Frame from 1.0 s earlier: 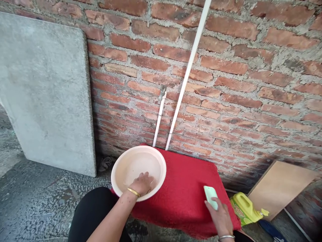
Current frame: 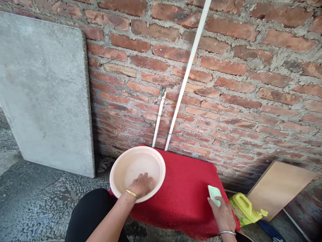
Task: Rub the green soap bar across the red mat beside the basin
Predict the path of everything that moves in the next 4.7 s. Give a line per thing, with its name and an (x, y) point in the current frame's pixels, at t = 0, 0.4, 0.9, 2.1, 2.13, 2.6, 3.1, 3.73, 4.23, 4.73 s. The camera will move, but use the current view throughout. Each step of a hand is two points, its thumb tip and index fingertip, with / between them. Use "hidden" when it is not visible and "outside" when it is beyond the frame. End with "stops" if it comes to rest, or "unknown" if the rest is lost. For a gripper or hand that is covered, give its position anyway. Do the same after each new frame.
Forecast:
pale green soap bar: (215, 196) (176, 181) (195, 179) (168, 163) (166, 163) (182, 163) (175, 157) (179, 163) (212, 175) (171, 172)
left hand: (147, 189)/(152, 183) (147, 189)/(152, 182) (147, 189)/(152, 181) (150, 165)/(151, 164) (151, 165)/(151, 164) (149, 165)/(150, 164) (147, 165)/(148, 165) (147, 165)/(148, 164) stops
right hand: (209, 196)/(213, 196) (176, 188)/(177, 183) (192, 184)/(194, 182) (168, 168)/(168, 166) (165, 169)/(166, 166) (178, 166)/(179, 165) (175, 161)/(176, 158) (178, 167)/(178, 164) (209, 178)/(212, 176) (170, 178)/(170, 174)

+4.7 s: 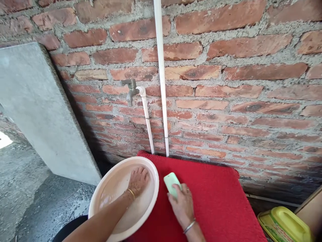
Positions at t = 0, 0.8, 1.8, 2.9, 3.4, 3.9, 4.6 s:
pale green soap bar: (173, 185) (233, 198) (205, 204) hidden (187, 214) (256, 233) outside
right hand: (171, 193)/(172, 188) (226, 201)/(231, 199) (202, 212)/(205, 207) unknown

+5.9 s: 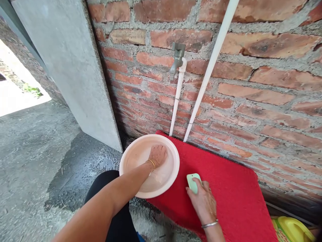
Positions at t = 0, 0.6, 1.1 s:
pale green soap bar: (194, 184) (199, 178) (192, 171)
right hand: (190, 187)/(192, 180) (194, 179)/(197, 174) (187, 173)/(190, 167)

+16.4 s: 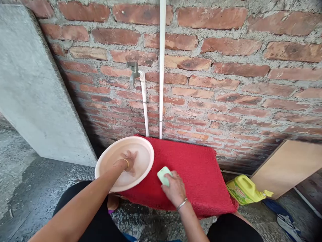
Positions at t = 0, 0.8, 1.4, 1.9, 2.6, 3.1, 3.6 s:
pale green soap bar: (165, 176) (169, 178) (194, 177) (218, 183) (190, 179) (163, 179) (205, 179)
right hand: (165, 185)/(165, 177) (167, 187)/(168, 180) (191, 183)/(193, 178) (211, 185)/(214, 182) (188, 185)/(189, 180) (162, 188)/(161, 181) (201, 181)/(204, 178)

